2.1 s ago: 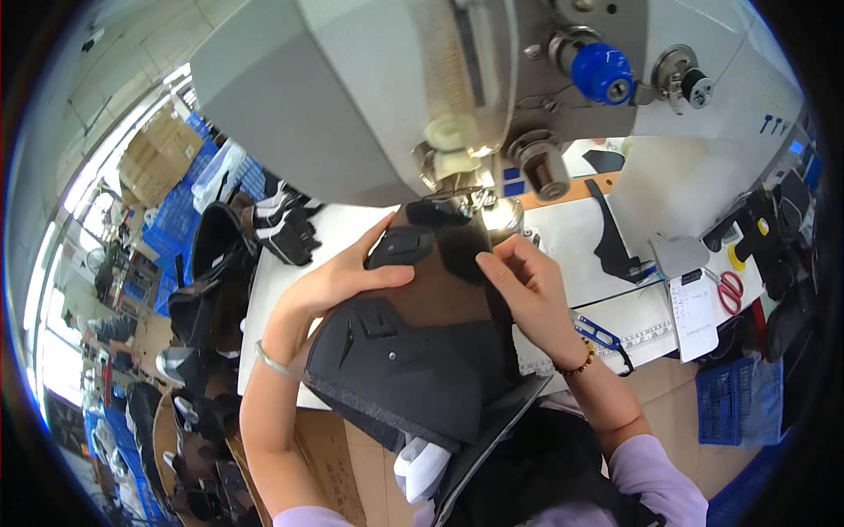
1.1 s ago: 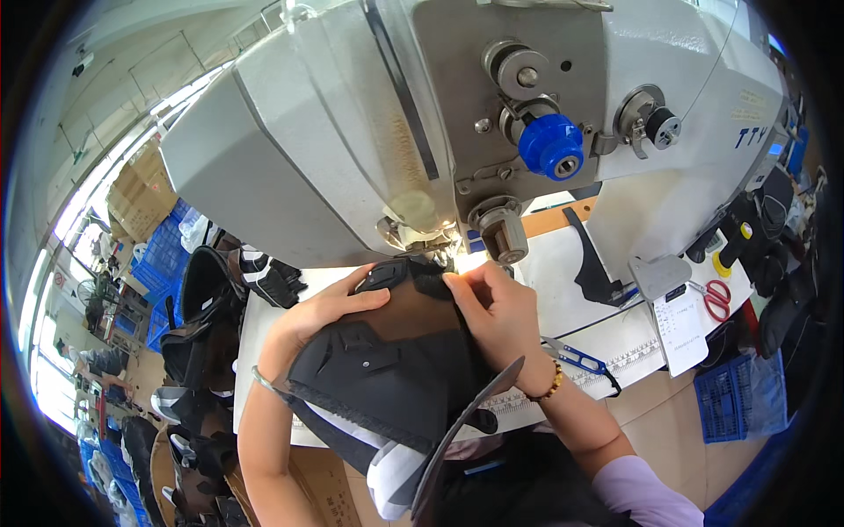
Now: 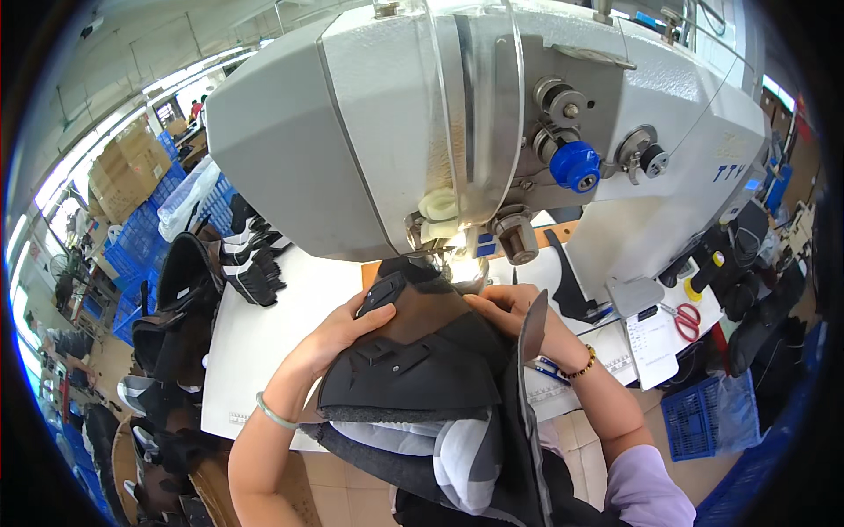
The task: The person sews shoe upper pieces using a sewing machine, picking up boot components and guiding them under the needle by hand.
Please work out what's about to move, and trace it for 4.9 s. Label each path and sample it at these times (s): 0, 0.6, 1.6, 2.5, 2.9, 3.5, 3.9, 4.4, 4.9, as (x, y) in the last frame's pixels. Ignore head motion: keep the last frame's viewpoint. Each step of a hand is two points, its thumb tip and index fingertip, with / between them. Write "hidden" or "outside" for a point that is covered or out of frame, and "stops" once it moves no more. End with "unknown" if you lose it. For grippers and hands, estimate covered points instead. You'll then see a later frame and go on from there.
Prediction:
brown and black boot upper: (429, 375) (511, 366) (520, 373) (486, 386) (482, 383) (476, 388) (457, 382) (340, 410) outside
left hand: (395, 306)/(395, 296) (440, 402)/(422, 303) (425, 393)/(489, 313) (367, 370)/(445, 324) (349, 359)/(432, 324) (342, 354)/(429, 319) (348, 356)/(424, 318) (293, 413)/(289, 382) outside
right hand: (470, 304)/(483, 311) (477, 272)/(504, 281) (503, 264)/(498, 256) (489, 288)/(487, 286) (488, 299)/(481, 297) (484, 295)/(483, 301) (481, 298)/(480, 290) (423, 401)/(403, 389) (403, 419)/(384, 416)

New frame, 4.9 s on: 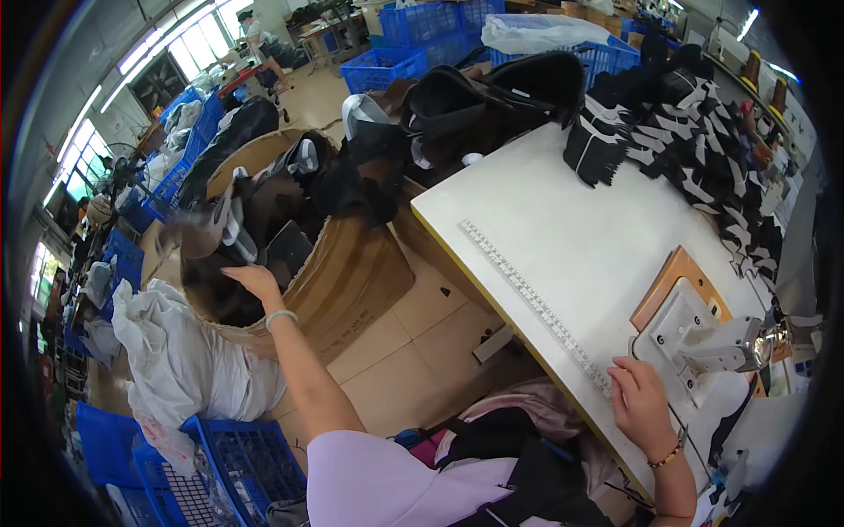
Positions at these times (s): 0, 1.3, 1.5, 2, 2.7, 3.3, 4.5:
brown and black boot upper: (231, 231) (397, 261) stops
brown and black boot upper with straps: hidden (268, 174) (314, 205) (612, 281) (635, 269) (632, 240) (675, 376)
left hand: (248, 262)/(228, 260) (232, 137)/(223, 148) (200, 237)/(196, 211) (570, 245)/(561, 220) (593, 307)/(585, 293) (579, 250)/(581, 229) (707, 297)/(734, 294)
right hand: (618, 388)/(617, 373) (594, 368)/(597, 345) (610, 365)/(622, 334) (644, 347)/(668, 314) (642, 327)/(660, 324) (642, 288)/(654, 273) (695, 386)/(697, 382)

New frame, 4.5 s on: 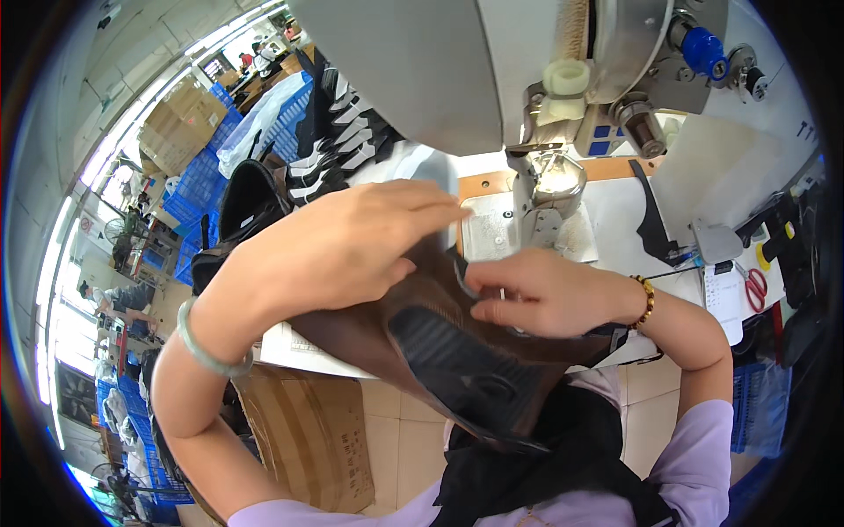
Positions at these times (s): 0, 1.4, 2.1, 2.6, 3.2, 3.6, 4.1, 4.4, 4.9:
brown and black boot upper with straps: (442, 336) (513, 278) (511, 278) (508, 276) (511, 274) (528, 266) (526, 267) (523, 261) (517, 265)
left hand: (399, 255)/(434, 210) (478, 183)/(472, 180) (475, 179)/(470, 182) (476, 173)/(470, 177) (307, 177)/(325, 183) (578, 313)/(541, 249) (538, 344)/(485, 316) (520, 337)/(477, 296) (455, 292)/(423, 249)
right hand: (486, 314)/(496, 301) (557, 212)/(561, 227) (558, 212)/(562, 224) (557, 215)/(568, 219) (557, 222)/(574, 224) (554, 223)/(573, 231) (560, 215)/(567, 243) (556, 207)/(556, 235) (545, 209)/(543, 228)

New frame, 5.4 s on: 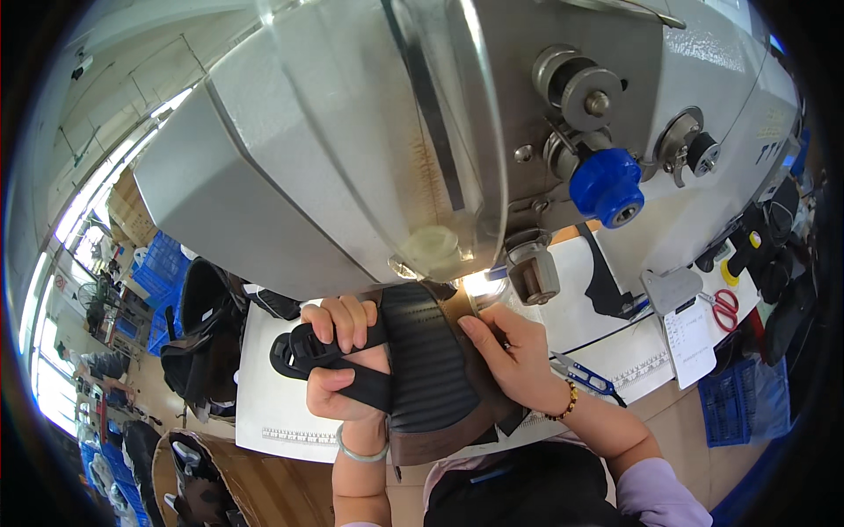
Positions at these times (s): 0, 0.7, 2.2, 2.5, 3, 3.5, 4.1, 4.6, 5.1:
brown and black boot upper with straps: (433, 369) (418, 356) (393, 343) (395, 343) (393, 326) (403, 323) (404, 337) (406, 336) (400, 342)
left hand: (347, 381)/(324, 338) (326, 327)/(321, 308) (333, 227)/(353, 229) (324, 217)/(341, 218) (368, 360)/(365, 356) (399, 317)/(406, 307) (431, 329)/(430, 321) (445, 336)/(496, 351) (414, 402)/(414, 352)
right hand: (469, 324)/(476, 329) (463, 319)/(470, 316) (458, 324)/(468, 337) (462, 321)/(469, 342) (441, 342)/(454, 337) (442, 339)/(451, 340) (469, 333)/(467, 329) (493, 336)/(487, 337) (486, 341)/(482, 341)

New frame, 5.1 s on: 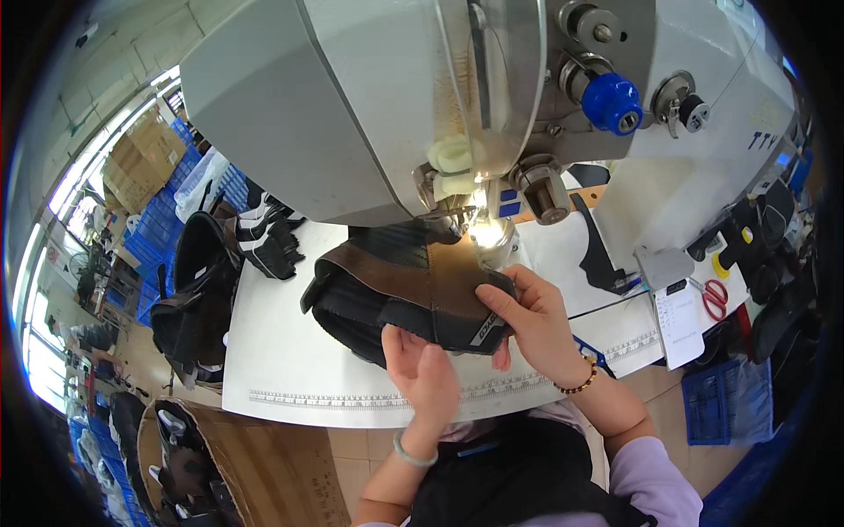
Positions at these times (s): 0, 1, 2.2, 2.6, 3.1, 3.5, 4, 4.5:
brown and black boot upper with straps: (402, 287) (404, 283) (410, 267) (410, 262) (428, 251) (425, 247) (425, 243) (424, 239)
left hand: (415, 349)/(416, 298) (443, 294)/(441, 279) (446, 272)/(442, 249) (446, 270)/(443, 241) (451, 264)/(455, 247) (435, 258)/(442, 240) (438, 249)/(447, 243) (435, 244)/(443, 238)
right hand: (487, 291)/(483, 294) (506, 324)/(485, 312) (505, 213)/(498, 212) (491, 205)/(493, 204) (502, 210)/(504, 211) (504, 208)/(501, 207) (505, 205)/(496, 198) (503, 208)/(489, 195)

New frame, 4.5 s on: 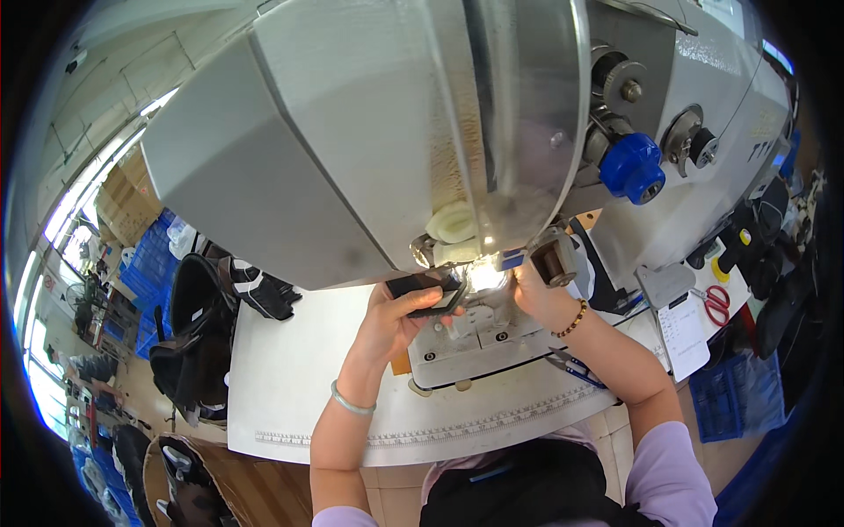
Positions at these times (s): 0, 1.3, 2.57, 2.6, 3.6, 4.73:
brown and black boot upper with straps: (422, 283) (425, 288) (370, 315) (369, 313) (386, 302) (376, 326)
left hand: (434, 288)/(441, 280) (418, 269)/(419, 258) (414, 298)/(416, 282) (414, 298)/(415, 282) (406, 279)/(404, 263) (422, 327)/(417, 291)
right hand: (500, 243)/(485, 230) (495, 217)/(492, 213) (483, 321)/(461, 309) (482, 320)/(457, 309) (472, 320)/(457, 304) (480, 318)/(463, 303)

